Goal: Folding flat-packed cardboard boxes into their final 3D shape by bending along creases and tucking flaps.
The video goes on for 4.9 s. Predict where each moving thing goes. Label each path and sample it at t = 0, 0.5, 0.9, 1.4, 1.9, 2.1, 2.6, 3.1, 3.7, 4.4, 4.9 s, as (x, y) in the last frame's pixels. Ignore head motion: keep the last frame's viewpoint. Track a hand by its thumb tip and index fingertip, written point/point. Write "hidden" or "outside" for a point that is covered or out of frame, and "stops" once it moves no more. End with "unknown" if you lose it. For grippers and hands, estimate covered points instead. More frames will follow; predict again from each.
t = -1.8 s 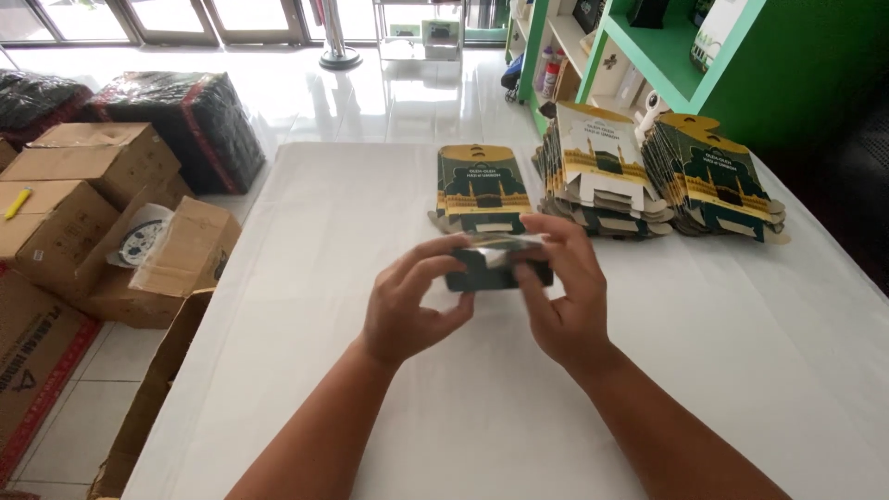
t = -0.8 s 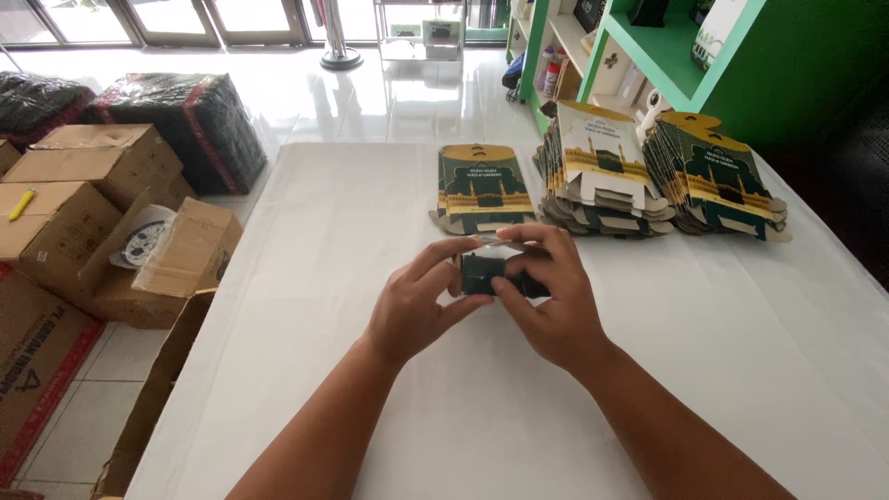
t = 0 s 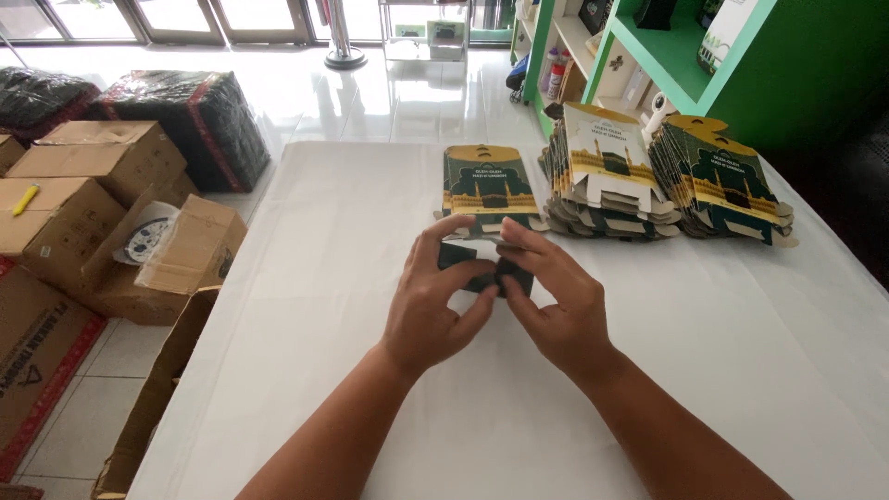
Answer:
green and gold cardboard gift box: (485, 264) (479, 250) (487, 250) (472, 261) (506, 300) (495, 286) (490, 286) (492, 286) (481, 268) (486, 275) (497, 265)
left hand: (493, 285)/(492, 274) (487, 278)/(478, 252) (471, 269)/(460, 236) (497, 319)/(461, 235) (527, 372)/(511, 309) (518, 348)/(488, 287) (508, 347)/(478, 284) (511, 343)/(480, 284) (513, 343)/(467, 262) (494, 362)/(470, 284) (490, 300)/(481, 252)
right hand: (500, 280)/(498, 253) (499, 279)/(499, 244) (518, 271)/(529, 234) (515, 288)/(494, 271) (537, 270)/(531, 254) (518, 278)/(520, 237) (492, 298)/(519, 253) (501, 289)/(524, 251) (461, 323)/(508, 238) (493, 332)/(517, 268) (499, 307)/(539, 252)

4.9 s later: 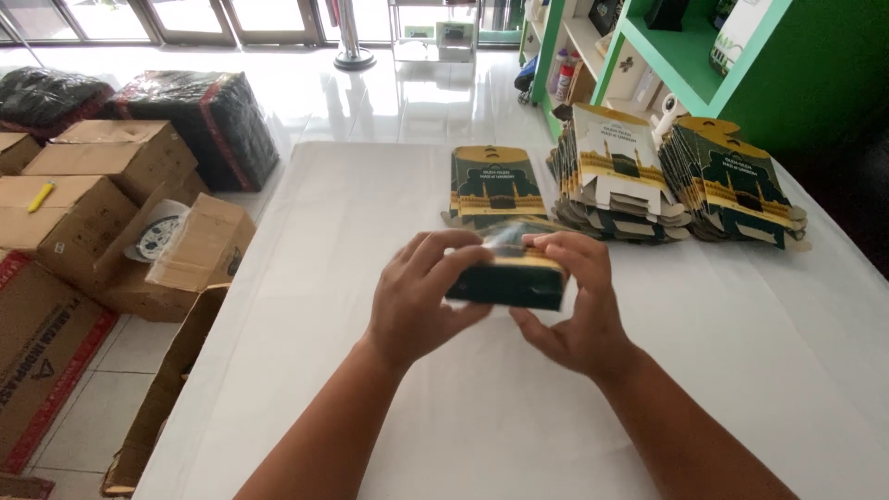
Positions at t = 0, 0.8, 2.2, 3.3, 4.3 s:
green and gold cardboard gift box: (506, 267) (505, 243) (490, 272) (486, 278) (487, 281)
left hand: (498, 301)/(490, 253) (498, 267)/(447, 201) (508, 310)/(473, 230) (481, 275)/(471, 251) (470, 266)/(452, 276)
right hand: (507, 308)/(548, 254) (535, 253)/(562, 218) (544, 275)/(546, 253) (516, 286)/(518, 240) (503, 290)/(526, 270)

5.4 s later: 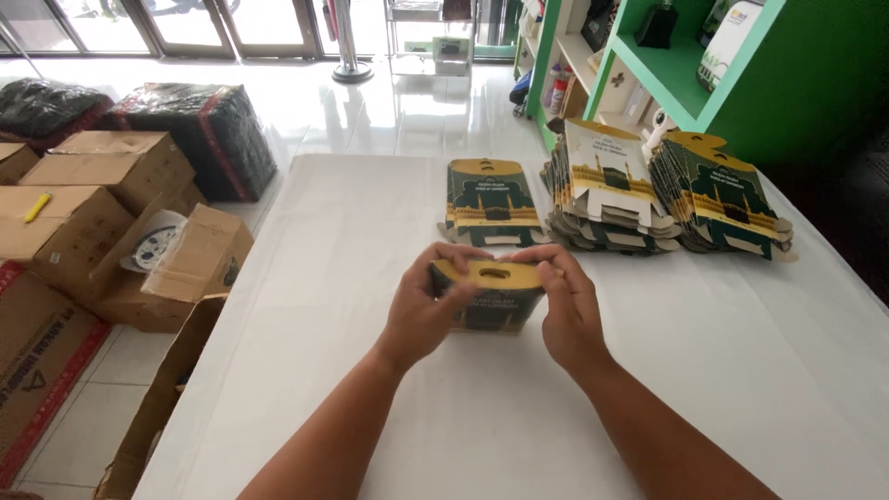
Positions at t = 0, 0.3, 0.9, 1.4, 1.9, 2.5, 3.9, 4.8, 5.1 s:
green and gold cardboard gift box: (490, 294) (489, 285) (489, 280) (480, 270) (87, 303) (138, 432) hidden hidden hidden
green and gold cardboard gift box: (492, 201) (492, 201) (492, 201) (492, 201) (492, 201) (492, 201) (500, 207) (437, 270) (442, 263)
left hand: (484, 279)/(472, 268) (495, 321)/(471, 275) (485, 318)/(479, 281) (462, 324)/(440, 258) (66, 333)/(40, 329) (124, 348)/(107, 345) (464, 297)/(456, 278) (335, 245)/(413, 219) (364, 256)/(411, 245)
right hand: (545, 267)/(516, 260) (480, 325)/(494, 301) (472, 318)/(490, 302) (472, 333)/(484, 307) (499, 324)/(498, 304) (496, 323)/(495, 307) (480, 247)/(484, 251) (536, 279)/(529, 277) (589, 250)/(561, 236)

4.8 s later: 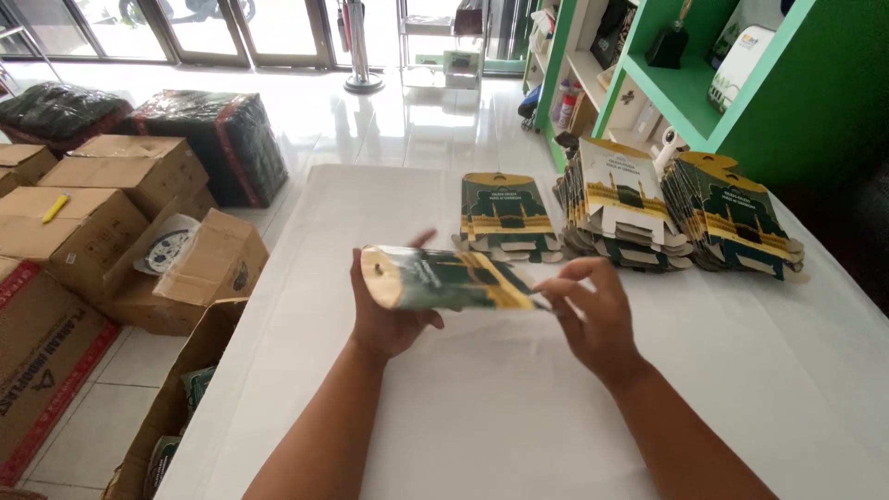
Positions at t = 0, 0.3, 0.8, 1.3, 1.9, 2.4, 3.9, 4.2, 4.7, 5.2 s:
green and gold cardboard gift box: (451, 279) (458, 272) (503, 276) (490, 287) (506, 300) (505, 308) (507, 298) (506, 297) (515, 285) (514, 305)
left hand: (355, 252)/(429, 229) (383, 264)/(427, 254) (486, 293)/(472, 251) (525, 339)/(472, 233) (501, 337)/(471, 261) (473, 309)/(473, 295) (500, 322)/(490, 313) (500, 321)/(490, 312) (475, 308)/(483, 261) (523, 348)/(505, 294)
right hand: (549, 291)/(542, 289) (603, 264)/(574, 249) (535, 290)/(530, 256) (504, 321)/(489, 267) (535, 313)/(528, 281) (545, 310)/(534, 301) (507, 329)/(497, 317) (510, 334)/(519, 313) (543, 303)/(557, 282) (533, 331)/(521, 317)

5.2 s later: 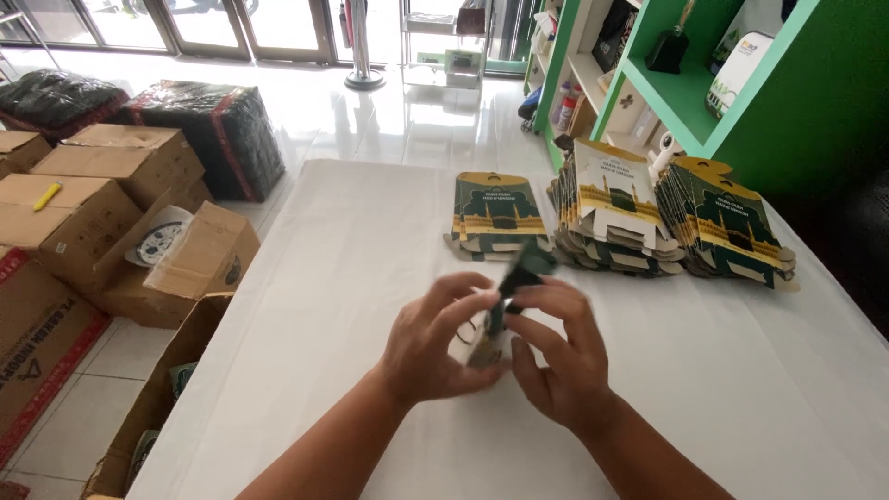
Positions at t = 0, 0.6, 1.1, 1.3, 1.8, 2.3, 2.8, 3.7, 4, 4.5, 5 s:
green and gold cardboard gift box: (500, 308) (490, 314) (482, 313) (486, 308) (490, 286) (494, 292) (502, 301) (502, 303) (504, 304) (504, 303) (504, 293)
left hand: (509, 352)/(491, 297) (487, 329)/(467, 311) (485, 334)/(465, 307) (485, 338)/(479, 325) (486, 317)/(457, 287) (480, 313)/(470, 290) (496, 329)/(480, 310) (495, 334)/(457, 321) (498, 333)/(462, 321) (499, 331)/(466, 319) (490, 320)/(484, 290)
right hand: (518, 335)/(507, 320) (517, 332)/(530, 319) (498, 345)/(500, 327) (492, 349)/(517, 323) (511, 389)/(494, 319) (542, 286)/(549, 287) (491, 319)/(501, 314) (500, 313)/(503, 312) (500, 315)/(509, 325) (497, 318)/(513, 326) (531, 314)/(506, 277)

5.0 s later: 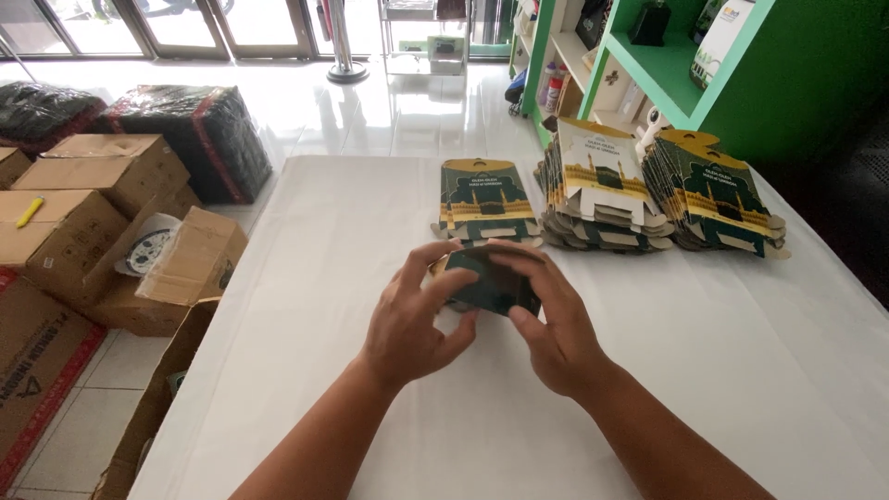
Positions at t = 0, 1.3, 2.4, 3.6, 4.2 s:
green and gold cardboard gift box: (489, 282) (476, 295) (474, 270) (492, 300) (484, 293)
left hand: (477, 310)/(469, 280) (494, 324)/(483, 295) (445, 289)/(442, 265) (506, 357)/(501, 318) (502, 342)/(474, 301)
right hand: (516, 302)/(489, 266) (494, 302)/(483, 285) (514, 289)/(512, 253) (530, 287)/(516, 262) (502, 302)/(518, 255)

